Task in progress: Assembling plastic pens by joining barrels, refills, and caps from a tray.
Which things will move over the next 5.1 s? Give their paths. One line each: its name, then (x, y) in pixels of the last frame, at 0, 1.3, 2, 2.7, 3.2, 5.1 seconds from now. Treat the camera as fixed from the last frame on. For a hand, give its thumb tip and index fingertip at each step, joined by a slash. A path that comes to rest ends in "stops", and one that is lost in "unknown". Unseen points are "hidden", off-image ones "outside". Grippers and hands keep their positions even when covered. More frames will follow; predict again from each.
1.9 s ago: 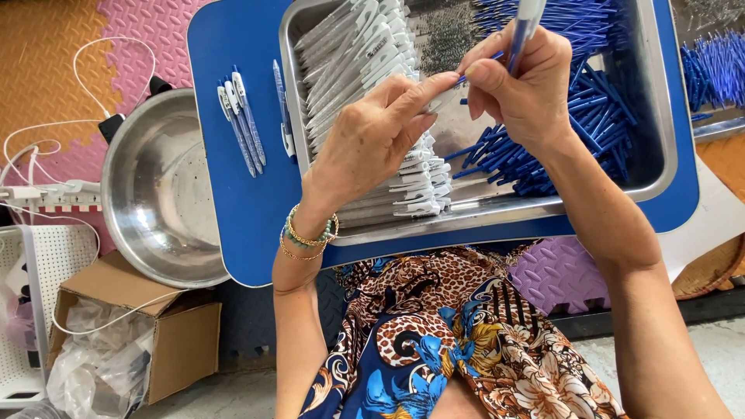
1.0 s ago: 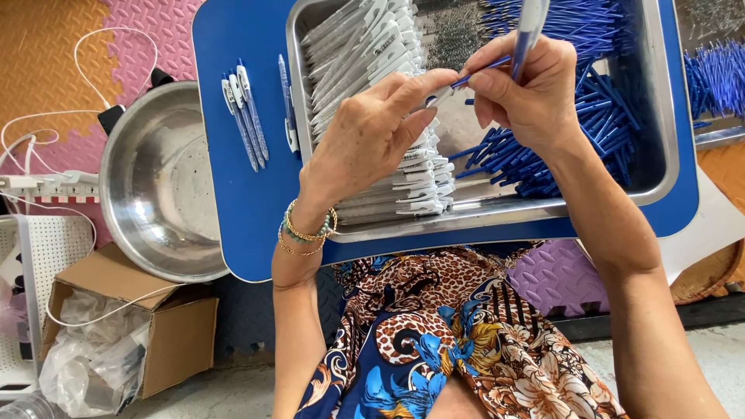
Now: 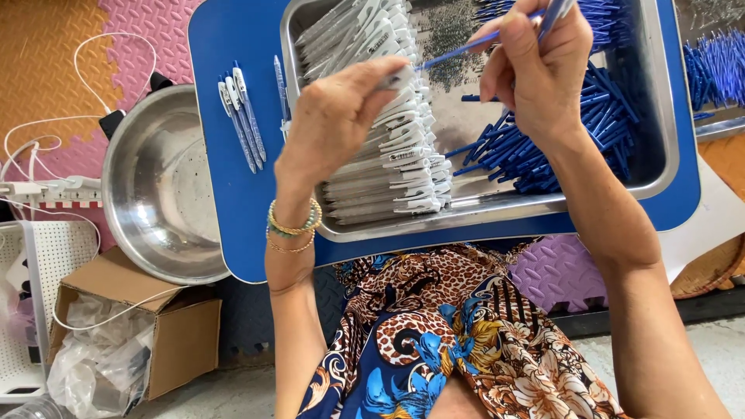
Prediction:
thin blue ink refill: (480, 42) (472, 29) (478, 30) (487, 31) (508, 16) hidden
small metal spring: (421, 66) (421, 54) (425, 57) (433, 57) (458, 46) (457, 41)
left hand: (399, 93)/(405, 60) (340, 64)/(343, 35) (379, 89)/(380, 47) (432, 70)/(436, 52) (460, 60)/(462, 40) (454, 52)/(463, 32)
right hand: (515, 29)/(511, 31) (526, 4)/(499, 24) (531, 3)/(507, 13) (521, 13)/(502, 27) outside/(516, 8) (543, 35)/(554, 15)

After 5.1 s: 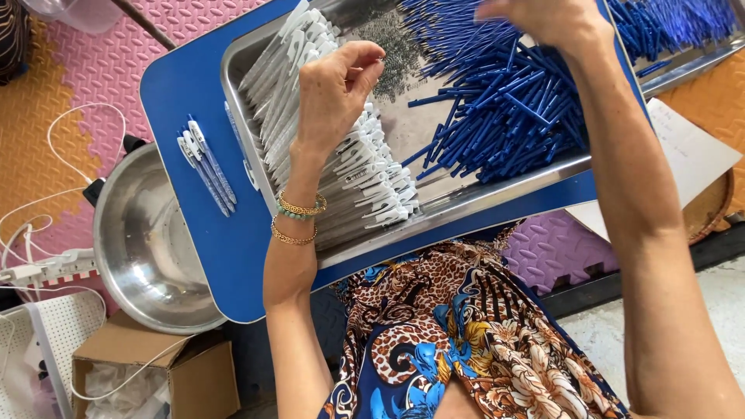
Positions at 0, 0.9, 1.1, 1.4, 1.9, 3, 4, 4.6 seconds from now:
assembled blue pen with white clip: hidden (491, 24) (493, 16) (419, 33) (413, 27) hidden (432, 28) (433, 28)
left hand: (382, 70)/(383, 50) (382, 71)/(387, 50) (383, 72)/(388, 50) (387, 72)/(387, 41) (371, 62)/(367, 34) (195, 104)/(185, 91) (277, 154)/(246, 122) (243, 147)/(204, 135)
right hand: (472, 29)/(479, 7) (485, 47)/(482, 17) (461, 38)/(473, 13) (399, 58)/(408, 41) (392, 47)/(401, 43) (403, 24)/(423, 38) (403, 32)/(415, 34) (402, 30)/(415, 35)

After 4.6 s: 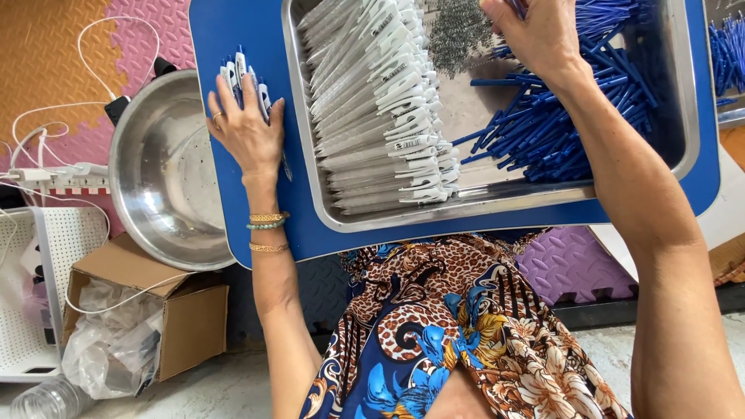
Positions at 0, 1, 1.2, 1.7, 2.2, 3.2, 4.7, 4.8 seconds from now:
assembled blue pen with white clip: (518, 7) hidden hidden outside (586, 28) (578, 225) (562, 242) (572, 231)
clear pen with white clip: (275, 130) (265, 104) (248, 99) (331, 46) (410, 72) (434, 166) (433, 172) (436, 176)
blue plastic plunger tube: hidden hidden hidden outside (371, 30) (447, 109) (434, 125) (441, 126)
left hand: (284, 95)/(247, 74) (273, 104)/(263, 104) (256, 92)/(245, 95) (335, 45)/outside (392, 48)/(423, 15) (421, 171)/(445, 146) (418, 177)/(433, 156) (419, 176)/(444, 158)
right hand: (484, 2)/(497, 11) outside/(502, 9) outside/(509, 2) outside (693, 32)/outside (467, 212)/(505, 198) (463, 206)/(482, 210) (470, 204)/(494, 205)

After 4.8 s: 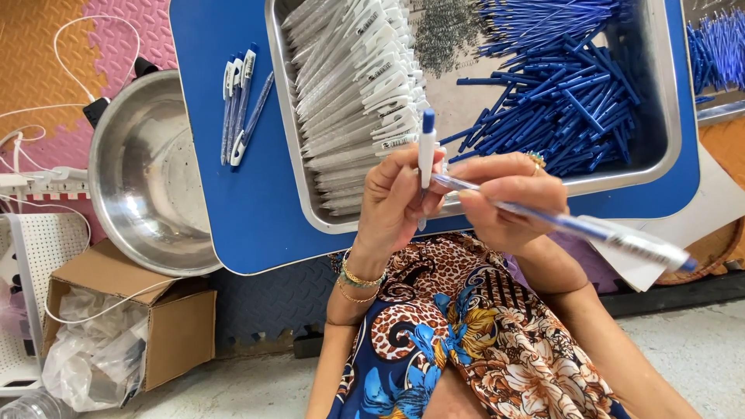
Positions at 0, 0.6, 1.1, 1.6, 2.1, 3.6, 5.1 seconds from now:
assembled blue pen with white clip: (556, 220) (587, 169) (528, 153) (496, 145) (481, 156) (477, 159) (476, 170)
clear pen with white clip: (425, 172) (416, 175) (423, 179) (428, 193) (424, 201) (419, 209) (416, 216)
blue plastic plunger tube: (428, 123) (423, 123) (439, 133) (450, 140) (439, 157) hidden hidden
left hand: (408, 172)/(432, 154) (395, 160)/(434, 151) (410, 162)/(436, 136) (421, 172)/(440, 136) (414, 178)/(430, 147) (416, 193)/(430, 157) (407, 212)/(423, 176)
right hand: (458, 198)/(482, 197) (512, 150)/(496, 149) (476, 138)/(455, 117) (446, 143)/(442, 126) (436, 158)/(434, 143) (441, 167)/(447, 159) (443, 175)/(439, 170)

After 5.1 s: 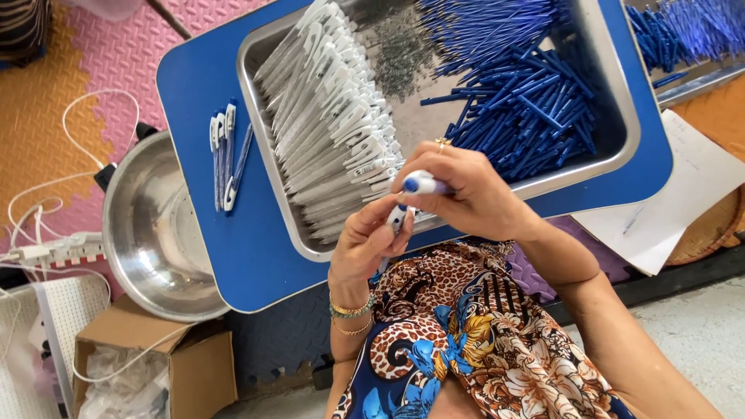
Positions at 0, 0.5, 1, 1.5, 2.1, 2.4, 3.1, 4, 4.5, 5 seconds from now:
assembled blue pen with white clip: (433, 186) (405, 212) (411, 197) (420, 197) (418, 194) (417, 197) (426, 200) (435, 199) (435, 211) (442, 211)
left hand: (389, 231)/(399, 194) (394, 218)/(416, 223) (384, 221)/(394, 192) (384, 224)/(396, 199) (391, 225)/(402, 201) (395, 224)/(403, 198) (398, 232)/(406, 203) (394, 233)/(404, 211) stops
right hand: (403, 195)/(400, 191) (394, 216)/(396, 196) (401, 202)/(403, 185) (401, 208)/(405, 194) (405, 208)/(416, 201) (405, 204)/(414, 196) (408, 215)/(410, 199) (413, 212)/(417, 200) (423, 216)/(417, 201) (420, 209)/(426, 202)

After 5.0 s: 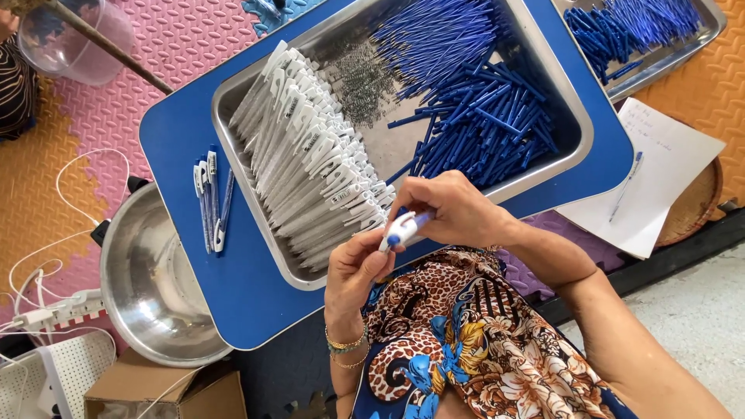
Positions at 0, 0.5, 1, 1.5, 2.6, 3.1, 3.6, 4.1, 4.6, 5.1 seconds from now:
assembled blue pen with white clip: (417, 222) (426, 225) (421, 204) (435, 169) (506, 38) (529, 59) (423, 136) (413, 147) (411, 143) (426, 127)
clear pen with white clip: (382, 253) (385, 249) (388, 253) (387, 258) (378, 249) (375, 244) (351, 211) (322, 217) (317, 203) (342, 212)
blue plastic plunger tube: hidden (402, 216) (402, 217) (403, 197) hidden hidden hidden hidden hidden hidden
left hand: (382, 253)/(387, 230) (391, 255)/(388, 230) (392, 252)/(389, 226) (393, 248)/(393, 206) (374, 234)/(384, 210) (370, 236)/(374, 208) (365, 200)/(377, 186) (349, 197)/(369, 190) (348, 185)/(350, 182) (363, 219)/(369, 178)
right hand: (396, 223)/(399, 216) (392, 230)/(395, 219) (390, 237)/(390, 221) (399, 180)/(399, 185) (477, 45)/(486, 62) (509, 74)/(519, 52) (406, 162)/(389, 180) (396, 173)/(385, 186) (390, 172)/(378, 175) (399, 172)/(400, 165)

